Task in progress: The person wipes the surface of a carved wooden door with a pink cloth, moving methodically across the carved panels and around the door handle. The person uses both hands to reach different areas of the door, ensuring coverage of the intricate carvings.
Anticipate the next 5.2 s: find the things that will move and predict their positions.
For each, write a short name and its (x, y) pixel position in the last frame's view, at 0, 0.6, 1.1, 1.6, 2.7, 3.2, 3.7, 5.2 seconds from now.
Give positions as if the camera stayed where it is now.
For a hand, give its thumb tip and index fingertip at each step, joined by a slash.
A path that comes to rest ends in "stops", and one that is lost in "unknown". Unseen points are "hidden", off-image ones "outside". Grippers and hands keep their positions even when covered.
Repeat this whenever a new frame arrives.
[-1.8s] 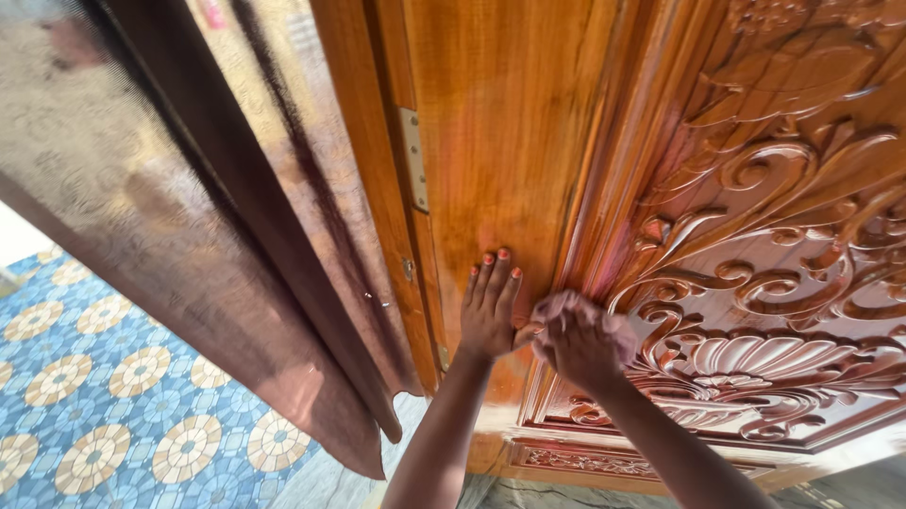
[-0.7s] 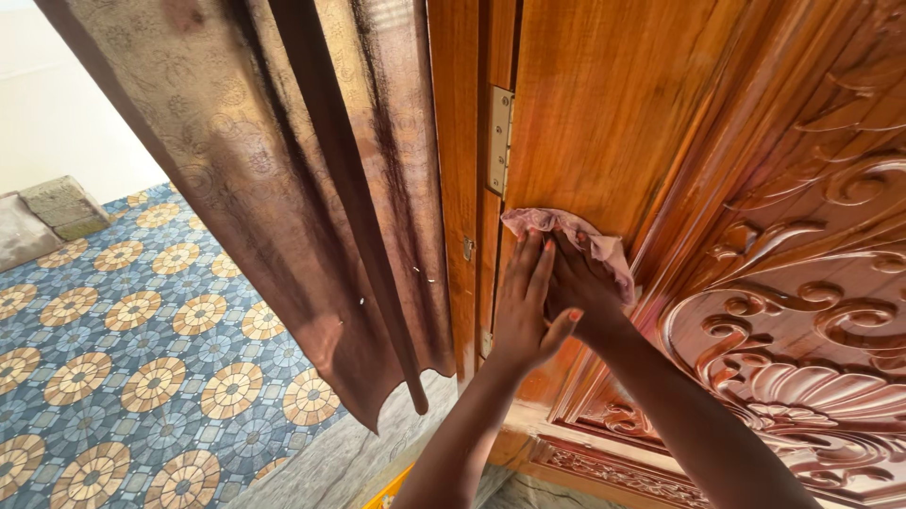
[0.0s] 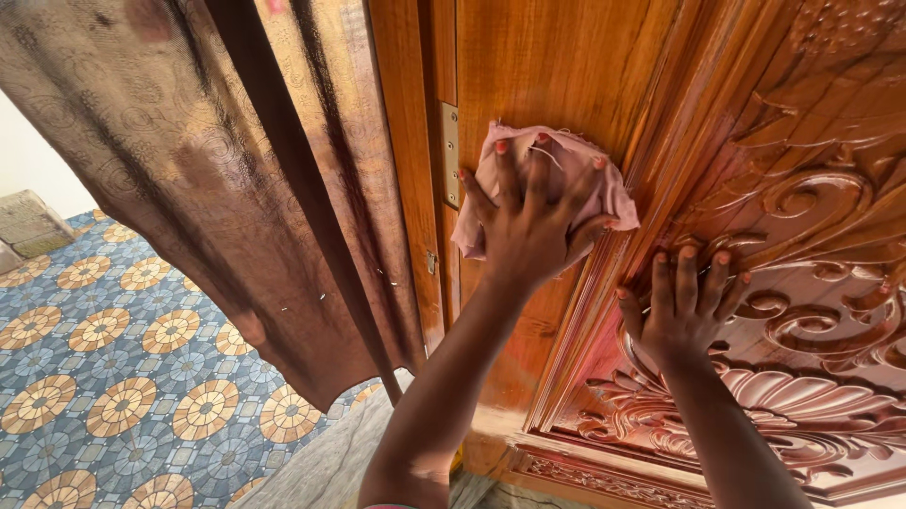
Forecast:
pink cloth: (542, 188) (518, 300) (513, 297) (492, 204) (548, 209) (582, 289) (555, 342) (474, 281)
left hand: (611, 221)/(597, 162) (554, 315)/(558, 287) (553, 307)/(550, 275) (536, 213)/(505, 162) (596, 242)/(583, 195) (622, 309)/(610, 283) (583, 362)/(583, 337) (517, 298)/(494, 250)
right hand: (625, 290)/(660, 253) (623, 294)/(658, 257) (624, 296)/(662, 258) (623, 298)/(657, 260) (631, 309)/(666, 266) (649, 322)/(669, 277) (618, 311)/(637, 268) (618, 309)/(640, 280)

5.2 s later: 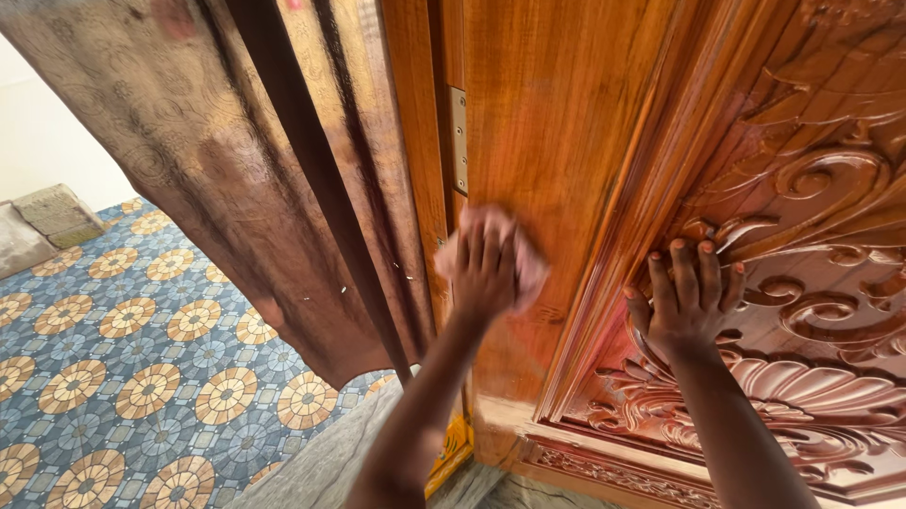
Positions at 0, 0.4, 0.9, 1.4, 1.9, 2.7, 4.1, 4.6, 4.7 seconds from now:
pink cloth: (490, 259) (565, 162) (520, 330) (536, 268) (608, 233) (638, 253) (648, 318) (791, 297) (846, 280)
left hand: (532, 276)/(510, 229) (619, 188)/(615, 140) (558, 344)/(559, 321) (576, 294)/(580, 262) (656, 262)/(646, 225) (677, 271)/(663, 236) (677, 326)/(668, 296) (826, 343)/(826, 292) (871, 328)/(891, 277)
right hand: (633, 286)/(656, 257) (634, 288)/(655, 256) (634, 287)/(654, 257) (632, 286)/(654, 257) (660, 307)/(680, 270) (816, 313)/(851, 277) (877, 302)/outside (898, 302)/outside (903, 305)/outside

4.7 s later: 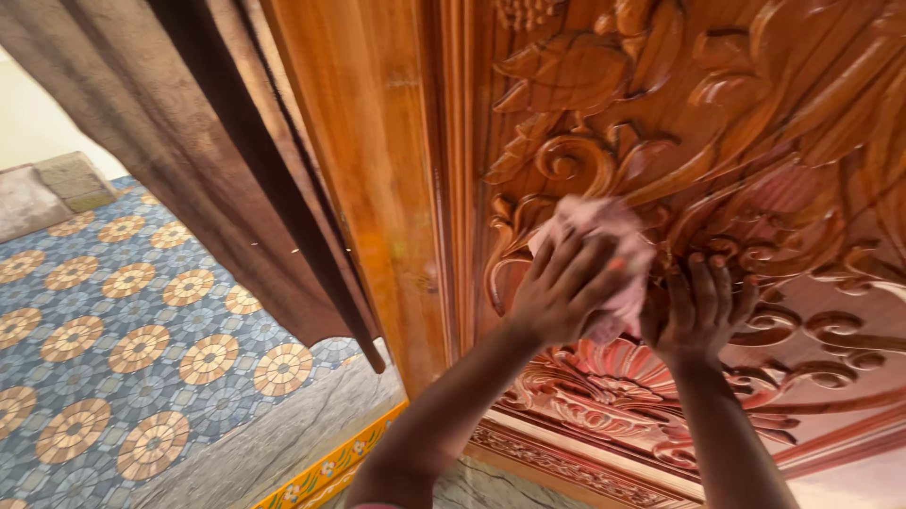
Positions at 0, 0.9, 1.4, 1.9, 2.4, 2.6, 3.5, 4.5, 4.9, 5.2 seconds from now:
pink cloth: (593, 262) (597, 256) (550, 309) (661, 268) (690, 283) (659, 303) (780, 267) (716, 346) outside (898, 343)
left hand: (614, 305)/(615, 260) (640, 282)/(630, 231) (575, 328)/(572, 297) (681, 301)/(694, 255) (722, 314)/(726, 268) (683, 329)/(691, 292) (795, 301)/(823, 255) (747, 385)/(751, 343) outside (811, 371)/(826, 320)
right hand: (652, 292)/(675, 273) (653, 305)/(674, 284) (653, 303)/(678, 283) (695, 311)/(720, 272) (774, 331)/(823, 298) (777, 333)/(822, 299) (785, 339)/(820, 304) (893, 381)/(902, 345) outside (852, 366)/outside

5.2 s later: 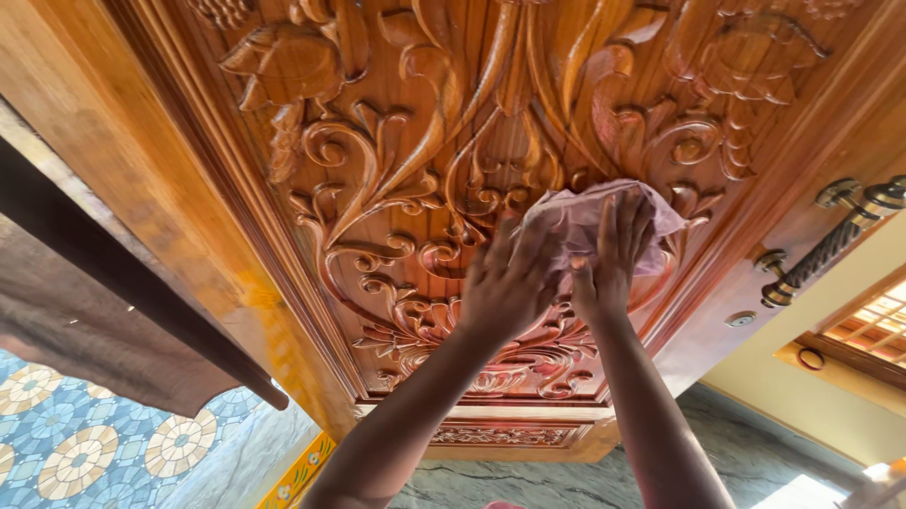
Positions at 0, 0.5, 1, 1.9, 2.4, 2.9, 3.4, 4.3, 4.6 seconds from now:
pink cloth: (600, 230) (585, 247) (580, 262) (653, 266) (763, 194) (726, 248) (695, 307) (898, 202) (804, 283)
left hand: (560, 272)/(551, 228) (504, 259)/(490, 216) (515, 260)/(502, 204) (507, 242)/(500, 201) (511, 238)/(494, 202) (657, 234)/(661, 189) (667, 224)/(666, 176) (672, 238)/(651, 196) (669, 236)/(648, 194)
right hand: (577, 258)/(614, 196) (515, 243)/(555, 208) (537, 262)/(567, 231) (615, 256)/(656, 234) (713, 186)/(784, 153) (668, 250)/(711, 220) (682, 323)/(698, 297) (884, 196)/outside (771, 284)/(806, 264)

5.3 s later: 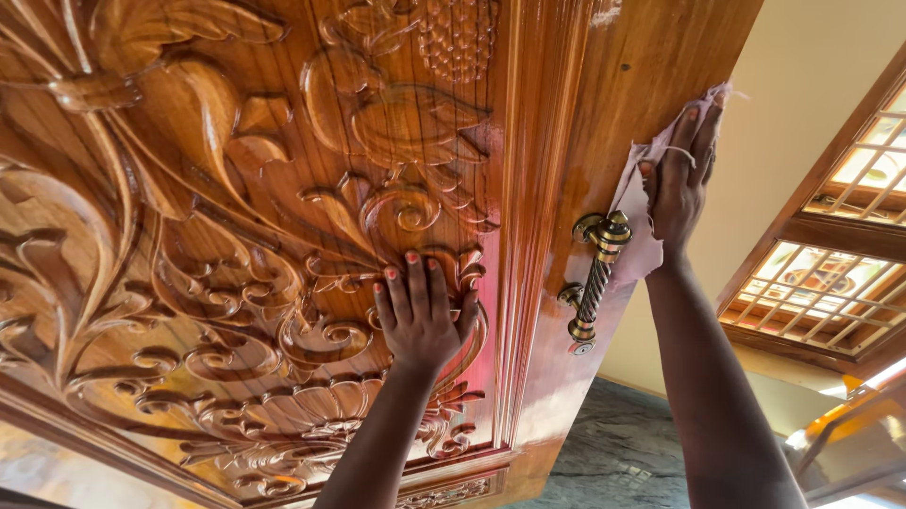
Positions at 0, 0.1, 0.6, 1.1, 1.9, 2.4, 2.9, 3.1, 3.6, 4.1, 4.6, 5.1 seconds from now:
pink cloth: (665, 184) (665, 187) (598, 334) (645, 233) (591, 344) (525, 291) (517, 306) (516, 360) (523, 277) (522, 274) (521, 338) (427, 253)
left hand: (470, 292)/(432, 259) (469, 292)/(431, 259) (466, 290)/(429, 258) (467, 290)/(428, 258) (465, 290)/(428, 260) (461, 293)/(427, 258) (462, 302)/(429, 259) (463, 300)/(429, 259) (461, 303)/(425, 260) (460, 317)/(422, 265) (467, 307)/(425, 262) (377, 335)/(333, 301)
right hand: (644, 161)/(684, 125) (642, 165)/(678, 131) (604, 309)/(617, 291) (634, 216)/(658, 183) (576, 354)/(583, 339) (510, 303)/(516, 271) (488, 320)/(514, 285) (492, 368)/(512, 338) (497, 278)/(523, 245) (503, 276)/(527, 246) (484, 351)/(518, 311) (390, 282)/(416, 223)

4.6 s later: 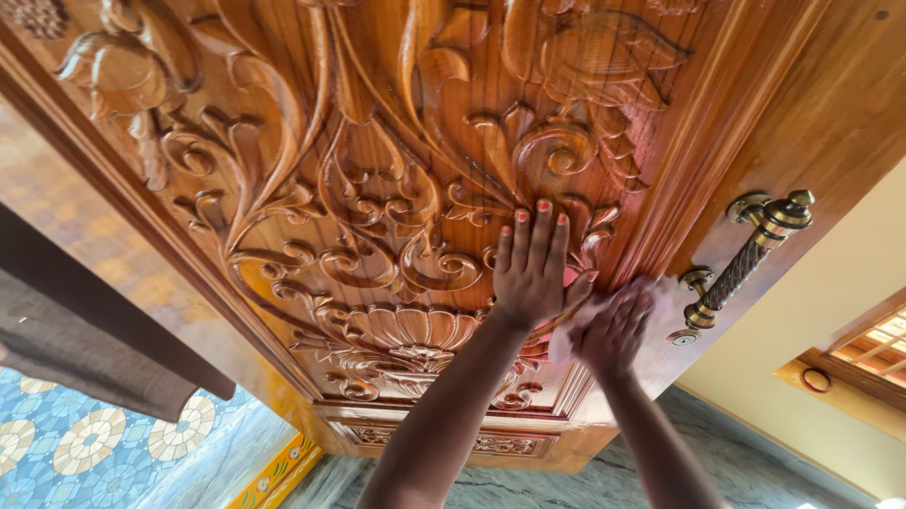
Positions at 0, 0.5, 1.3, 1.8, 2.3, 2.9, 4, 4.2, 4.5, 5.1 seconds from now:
pink cloth: (617, 317) (557, 205) (535, 308) (447, 334) (465, 225) (477, 283) (419, 239) (434, 273) (433, 291) (354, 238)
left hand: (588, 269)/(558, 213) (485, 273)/(457, 228) (382, 269)/(355, 226) (375, 279)/(354, 233) (369, 300)/(344, 246) (374, 293)/(344, 241) (268, 260)/(230, 223) (264, 258)/(225, 221) (264, 253)/(230, 215) (219, 282)/(196, 245)
right hand: (573, 319)/(623, 289) (511, 225)/(554, 172) (504, 309)/(532, 291) (420, 339)/(439, 314) (414, 237)/(454, 197) (429, 295)/(454, 271) (374, 256)/(398, 227) (396, 288)/(414, 263) (402, 315)/(413, 287) (318, 266)/(337, 235)

